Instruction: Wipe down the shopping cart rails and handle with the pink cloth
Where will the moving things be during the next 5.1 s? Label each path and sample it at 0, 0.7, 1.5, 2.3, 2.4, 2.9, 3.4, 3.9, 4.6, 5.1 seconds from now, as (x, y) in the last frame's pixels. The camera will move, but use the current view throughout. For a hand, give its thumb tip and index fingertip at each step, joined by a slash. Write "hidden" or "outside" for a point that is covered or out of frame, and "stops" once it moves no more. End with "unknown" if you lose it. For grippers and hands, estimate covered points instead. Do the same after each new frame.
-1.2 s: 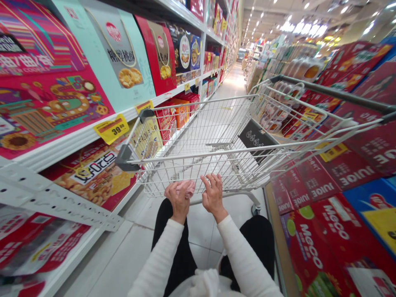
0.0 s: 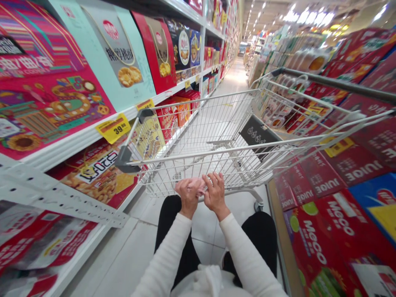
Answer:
pink cloth: (194, 185) (163, 182) (186, 175) (167, 171) (140, 170) (180, 168) (160, 177) (163, 182) (167, 178) (174, 183)
left hand: (194, 187)/(195, 184) (164, 184)/(162, 177) (188, 176)/(187, 170) (168, 168)/(166, 161) (141, 168)/(137, 159) (185, 168)/(186, 161) (165, 175)/(163, 171) (170, 182)/(168, 179) (175, 181)/(172, 172) (180, 186)/(178, 179)
right hand: (207, 192)/(202, 178) (207, 194)/(202, 178) (207, 195)/(202, 180) (204, 167)/(201, 148) (202, 167)/(201, 150) (206, 167)/(201, 151) (205, 168)/(201, 151) (207, 169)/(203, 154) (204, 171)/(203, 154) (198, 187)/(192, 172)

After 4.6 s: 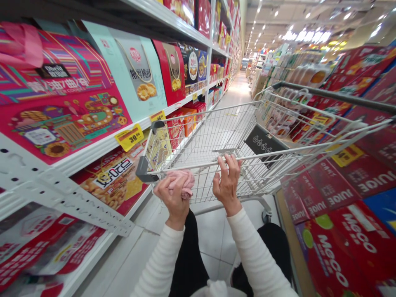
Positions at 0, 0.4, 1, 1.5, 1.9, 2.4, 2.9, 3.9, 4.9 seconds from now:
pink cloth: (183, 182) (187, 188) (194, 184) (189, 190) (191, 193) (193, 202) (193, 203) (175, 206) (167, 192)
left hand: (190, 185)/(187, 177) (193, 191)/(191, 184) (200, 187)/(197, 179) (194, 192)/(192, 185) (197, 196)/(196, 190) (196, 201)/(198, 196) (196, 200)/(197, 196) (176, 203)/(175, 200) (168, 200)/(165, 189)
right hand: (217, 177)/(216, 160) (209, 193)/(205, 177) (215, 195)/(212, 181) (215, 196)/(211, 182) (208, 197)/(201, 183) (207, 198)/(201, 184) (208, 198)/(201, 185) (209, 199)/(202, 184) (191, 201)/(183, 188)

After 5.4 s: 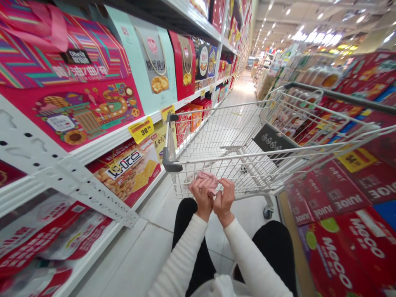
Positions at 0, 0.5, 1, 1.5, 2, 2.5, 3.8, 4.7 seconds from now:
pink cloth: (208, 182) (217, 176) (191, 160) (175, 161) (162, 158) (179, 162) (168, 146) (199, 154)
white wire shopping cart: (255, 148) (256, 147) (259, 146) (262, 147) (260, 147) (260, 147) (266, 143) (259, 141)
left hand: (208, 185)/(207, 180) (224, 176)/(220, 170) (192, 161)/(192, 153) (174, 164)/(178, 155) (162, 165)/(163, 153) (176, 168)/(178, 154) (173, 144)/(169, 138) (204, 160)/(205, 152)
right hand: (222, 192)/(217, 181) (239, 162)/(231, 149) (235, 162)/(225, 153) (230, 163)/(221, 154) (221, 167)/(217, 152) (222, 169)/(218, 154) (217, 150)/(216, 138) (215, 159)/(213, 147)

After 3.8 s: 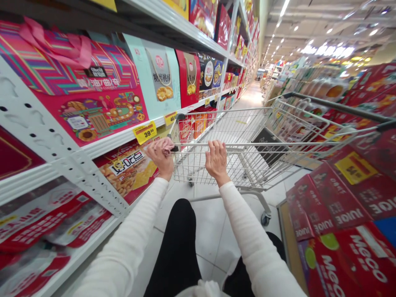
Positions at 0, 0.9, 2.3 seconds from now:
pink cloth: (163, 147) (192, 156) (183, 168)
left hand: (168, 145)/(165, 139) (197, 162)/(197, 154) (187, 167)/(187, 162)
right hand: (207, 153)/(208, 142) (206, 161)/(206, 150) (197, 167)/(199, 156)

